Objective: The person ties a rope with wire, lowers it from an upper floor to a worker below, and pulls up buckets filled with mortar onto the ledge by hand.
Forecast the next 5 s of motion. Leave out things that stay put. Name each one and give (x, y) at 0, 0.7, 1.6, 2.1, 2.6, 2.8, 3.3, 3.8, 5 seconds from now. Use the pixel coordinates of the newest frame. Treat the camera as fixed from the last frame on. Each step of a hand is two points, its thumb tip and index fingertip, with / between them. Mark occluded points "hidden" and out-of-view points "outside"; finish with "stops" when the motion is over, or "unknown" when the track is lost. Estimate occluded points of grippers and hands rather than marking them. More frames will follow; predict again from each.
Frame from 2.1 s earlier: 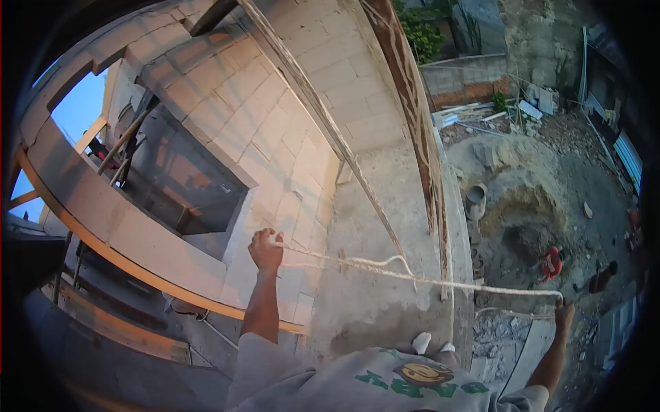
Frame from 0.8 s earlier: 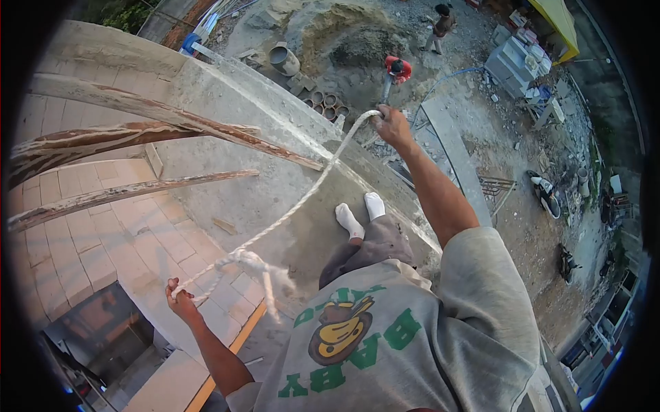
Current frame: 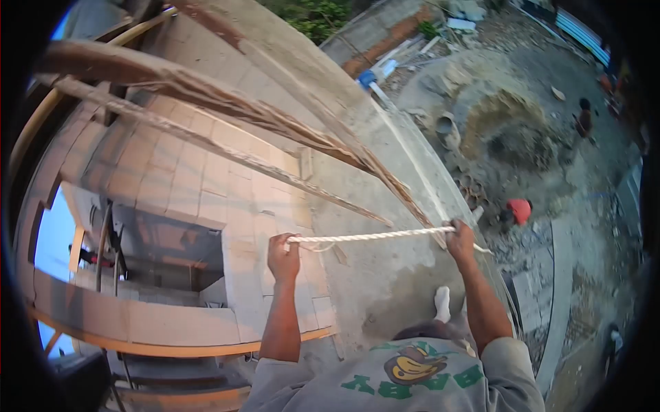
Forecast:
white rope: (369, 236) (346, 255) (289, 302) (302, 339) (290, 354) (297, 360) (312, 348) (279, 353) (280, 323)
left hand: (294, 239)/(293, 237) (354, 295)/(359, 281) (281, 296)/(291, 288) (279, 335)/(289, 328) (287, 356)/(290, 350) (293, 364)/(300, 361) (291, 393)/(297, 394) (258, 369)/(263, 371) (267, 359)/(271, 362)
right hand: (446, 225)/(446, 227) (342, 215)/(338, 225) (308, 311)/(308, 312) (310, 260)/(305, 243) (296, 357)/(294, 352) (296, 363)/(304, 364) (313, 353)/(319, 353) (276, 358)/(283, 359) (273, 325)/(276, 324)

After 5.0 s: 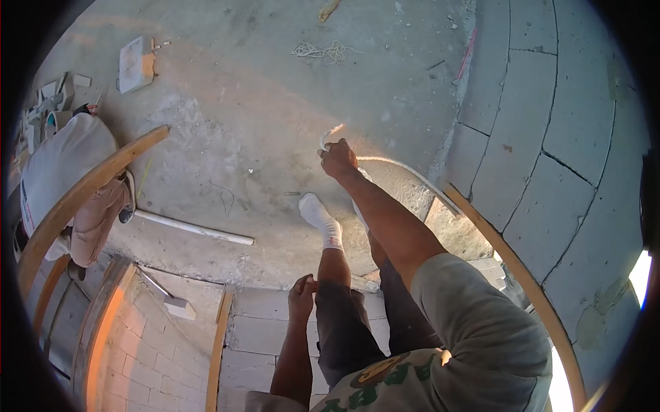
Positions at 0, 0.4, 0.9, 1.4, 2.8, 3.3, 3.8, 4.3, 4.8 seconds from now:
white rope: (373, 159) (370, 162) (373, 150) (333, 157) hidden hidden hidden hidden hidden
thin metal tie wire: hidden hidden hidden hidden hidden hidden hidden (268, 367) (265, 352)
left hand: (310, 278)/(311, 277) (282, 272)/(285, 269) (259, 285)/(261, 273) (292, 350)/(281, 339) (176, 368)/(180, 363) (213, 375)/(218, 370) (260, 388)/(262, 382) (260, 369)/(258, 365) (257, 366)/(255, 362)
right hand: (320, 154)/(325, 149) (343, 167)/(356, 153) (404, 198)/(406, 195) (360, 302)/(358, 275) (144, 349)/(143, 342) (162, 355)/(159, 350) (227, 382)/(225, 378) (255, 366)/(254, 364) (258, 349)/(259, 349)

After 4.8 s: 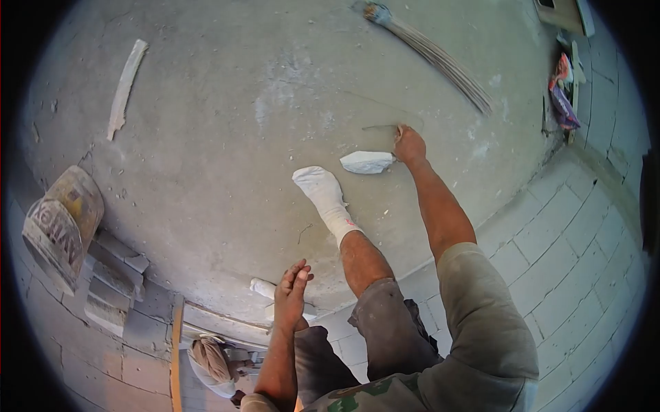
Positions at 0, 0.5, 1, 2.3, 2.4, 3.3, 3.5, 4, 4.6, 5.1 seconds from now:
thin metal tie wire: (390, 115) (364, 100) (194, 352) (207, 402) (202, 398) (180, 392) (180, 393) (184, 394) (184, 397) (183, 406)
left hand: (303, 273)/(303, 264) (270, 284)/(272, 280) (231, 357)/(227, 339) (224, 406)/(224, 404) (214, 406)/(214, 404) (188, 398)/(189, 397) (189, 401)/(190, 399) (189, 403)/(190, 399) (184, 404)/(183, 400) (182, 406)/(182, 404)
right hand: (395, 136)/(398, 128) (382, 112)/(383, 106) (214, 372)/(220, 374) (184, 402)/(185, 400) (179, 398)/(175, 394) (170, 394)/(170, 394) (171, 394)/(170, 393) (183, 397)/(183, 396) (185, 401)/(186, 400) (183, 407)/(183, 400)

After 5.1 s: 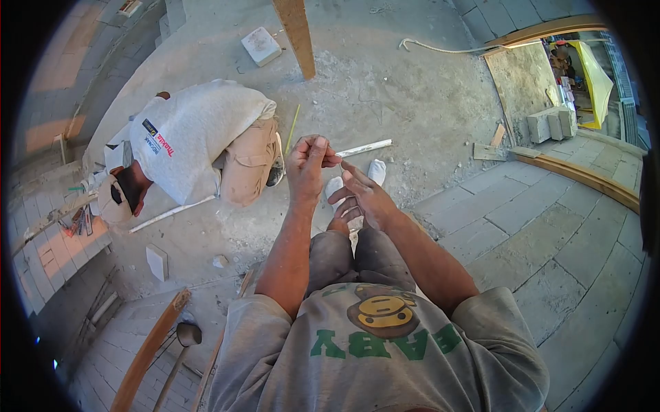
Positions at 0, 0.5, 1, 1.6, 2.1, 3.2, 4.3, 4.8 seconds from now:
thin metal tie wire: (340, 170) (347, 160) (344, 152) (349, 126) (379, 126) (378, 76) (584, 75) (595, 83)
left hand: (320, 139)/(326, 142) (314, 135)/(318, 144) (324, 114)/(328, 108) (332, 112)/(334, 117) (359, 145)/(363, 152) (364, 100)/(361, 102) (575, 66)/(569, 71) (587, 69)/(584, 72)
right hand: (346, 173)/(340, 170) (357, 170)/(372, 173) (367, 139)/(363, 159) (372, 132)/(381, 143) (409, 124)/(409, 140) (381, 97)/(376, 103) (608, 94)/(600, 83) (604, 92)/(602, 93)

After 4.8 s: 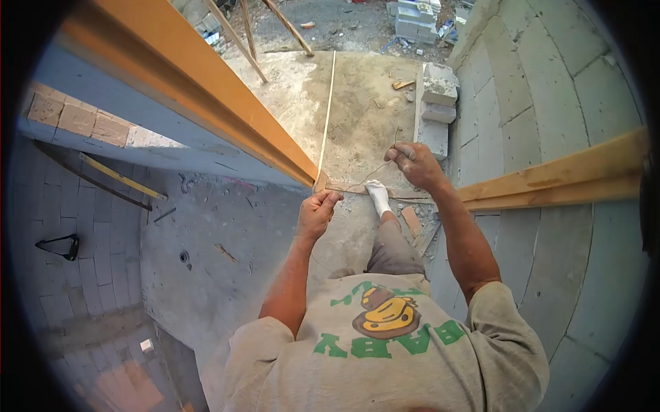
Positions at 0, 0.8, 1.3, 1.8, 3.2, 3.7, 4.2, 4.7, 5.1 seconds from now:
white rope: (326, 129) (326, 129) (326, 129) (326, 129) (294, 232) (304, 152) outside outside outside
thin metal tie wire: (366, 178) (271, 162) (203, 245) (191, 274) hidden hidden hidden outside outside
left hand: (337, 194)/(342, 200) (257, 172)/(266, 164) (203, 262)/(207, 240) (174, 275)/(184, 274) (279, 259)/(284, 262) (313, 177)/(309, 168) unknown
right hand: (390, 152)/(390, 156) (271, 148)/(276, 157) (201, 250)/(216, 265) (204, 279)/(209, 276) (343, 233)/(342, 232) (377, 174)/(376, 173) (407, 58)/(404, 63) outside outside

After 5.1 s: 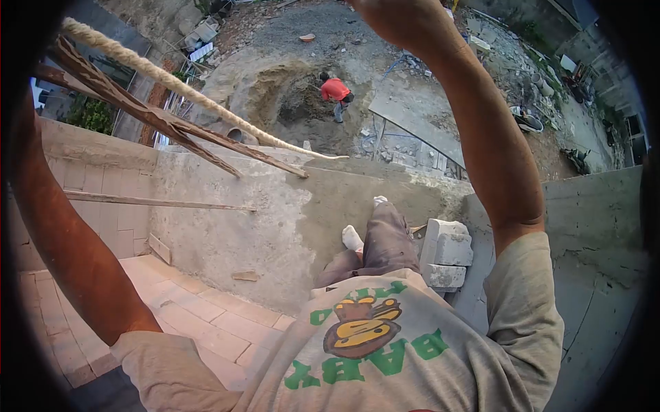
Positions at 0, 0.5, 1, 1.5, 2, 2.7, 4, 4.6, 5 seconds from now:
white rope: (191, 95) (257, 10) outside (326, 11) (343, 24) (300, 64) (270, 103) (258, 117) (242, 109)
thin metal tie wire: (413, 99) (380, 14) outside (333, 46) (318, 57) (286, 47) (252, 84) (255, 98) (238, 95)
right hand: outside outside outside (283, 33)/(284, 28) (303, 54)/(304, 57) (314, 52)/(310, 52) (264, 83)/(266, 84) (268, 95)/(262, 89) (248, 100)/(244, 89)

